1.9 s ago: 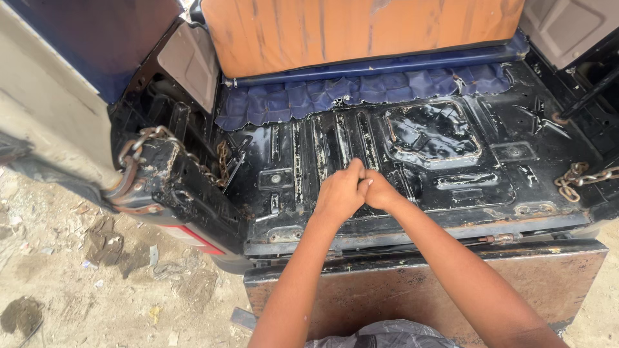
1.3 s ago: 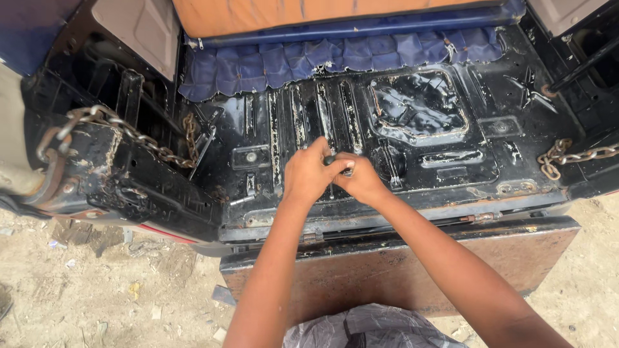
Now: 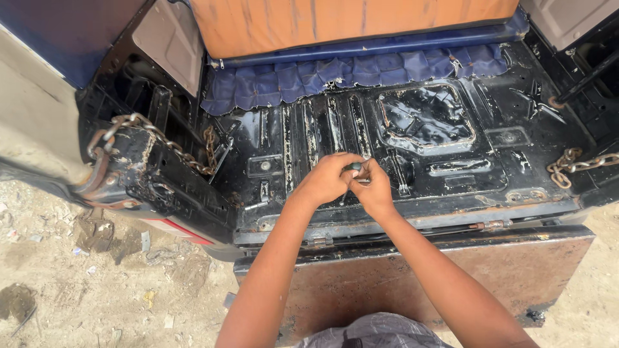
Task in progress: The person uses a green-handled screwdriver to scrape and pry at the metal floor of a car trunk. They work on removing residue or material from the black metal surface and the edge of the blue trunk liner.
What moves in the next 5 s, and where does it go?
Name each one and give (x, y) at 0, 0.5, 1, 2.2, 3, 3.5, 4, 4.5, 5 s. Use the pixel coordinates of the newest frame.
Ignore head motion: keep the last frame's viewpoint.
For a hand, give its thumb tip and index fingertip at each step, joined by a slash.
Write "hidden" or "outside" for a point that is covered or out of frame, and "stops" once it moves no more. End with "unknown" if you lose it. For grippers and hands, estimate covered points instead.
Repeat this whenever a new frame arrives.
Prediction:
green-handled screwdriver: (351, 177) (344, 184) (339, 180) (345, 175) (343, 189) (344, 188) (347, 183) (343, 190) (343, 190)
left hand: (356, 174)/(363, 161) (353, 177)/(333, 179) (340, 177)/(341, 169) (355, 171)/(341, 167) (355, 172)/(338, 170) (355, 173)/(342, 166) (349, 175)/(348, 164) (362, 174)/(347, 164) (361, 168)/(333, 183)
right hand: (347, 177)/(357, 171) (340, 193)/(337, 182) (336, 184)/(330, 174) (338, 189)/(337, 177) (338, 187)/(336, 183) (341, 184)/(336, 181) (345, 184)/(342, 178) (338, 187)/(342, 186) (335, 191)/(333, 180)

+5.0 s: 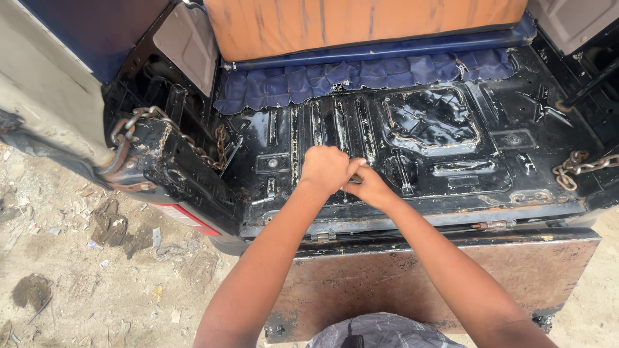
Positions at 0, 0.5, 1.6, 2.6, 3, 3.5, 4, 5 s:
green-handled screwdriver: (346, 184) (337, 170) hidden hidden hidden hidden hidden hidden
left hand: (364, 162)/(336, 177) (335, 151)/(325, 148) (340, 204)/(327, 199) stops
right hand: (339, 185)/(337, 175) (345, 179)/(339, 164) (355, 204)/(361, 186) (351, 202)/(350, 196) (348, 200)/(347, 195) (353, 202)/(348, 196) (347, 208)/(348, 200) (347, 204)/(350, 198)

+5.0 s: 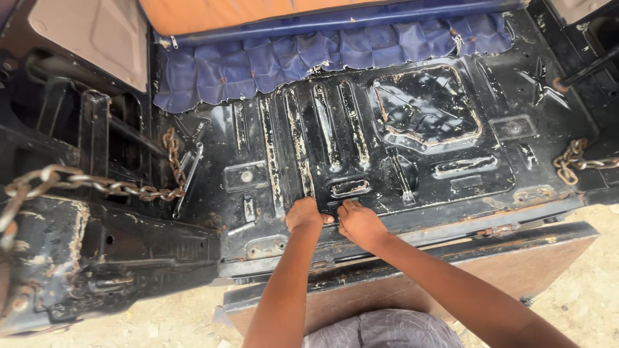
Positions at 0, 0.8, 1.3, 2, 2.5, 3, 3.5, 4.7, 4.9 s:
left hand: (332, 221)/(314, 213) (330, 222)/(313, 214) (331, 222)/(313, 214) (330, 223)/(312, 213) (325, 221)/(313, 212) (325, 221)/(312, 212) (326, 222)/(311, 212) (316, 217)/(311, 209) (321, 220)/(310, 209)

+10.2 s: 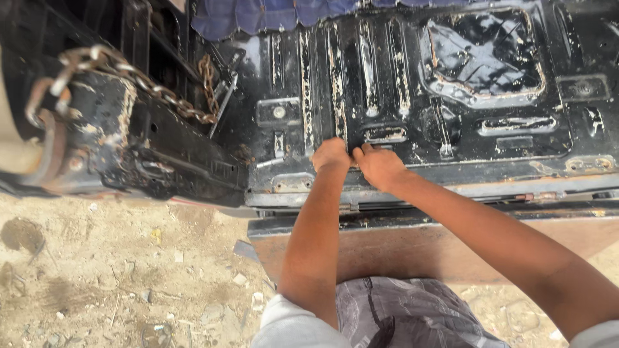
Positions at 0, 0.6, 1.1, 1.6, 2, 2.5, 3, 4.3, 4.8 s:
green-handled screwdriver: hidden hidden hidden hidden hidden hidden (445, 210) outside outside
left hand: (353, 163)/(342, 154) (360, 166)/(341, 155) (359, 167)/(343, 156) (361, 167)/(343, 157) (362, 167)/(343, 157) (360, 166)/(341, 155) (505, 130)/(480, 150) (458, 87)/(435, 72) (457, 88)/(435, 72)
right hand: (369, 169)/(364, 158) (366, 172)/(367, 154) (365, 175)/(365, 158) (373, 167)/(368, 159) (375, 171)/(375, 167) (384, 168)/(383, 161) (474, 181)/(441, 184) outside outside

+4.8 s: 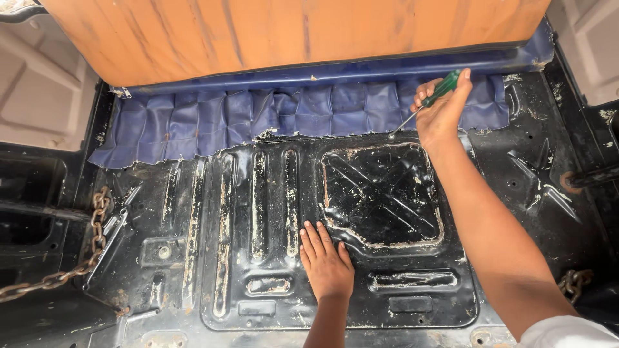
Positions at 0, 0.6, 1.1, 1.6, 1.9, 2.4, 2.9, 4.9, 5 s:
green-handled screwdriver: (429, 99) (428, 97) (423, 98) (417, 98) (422, 92) (412, 95) (407, 95) (406, 91) (410, 88)
right hand: (472, 71)/(435, 96) (467, 69)/(432, 94) (458, 72)/(427, 90) (445, 67)/(423, 79) (445, 58)/(436, 59) (402, 68)/(397, 64) (418, 52)/(412, 80) (400, 59)/(382, 60) (407, 53)/(394, 61)

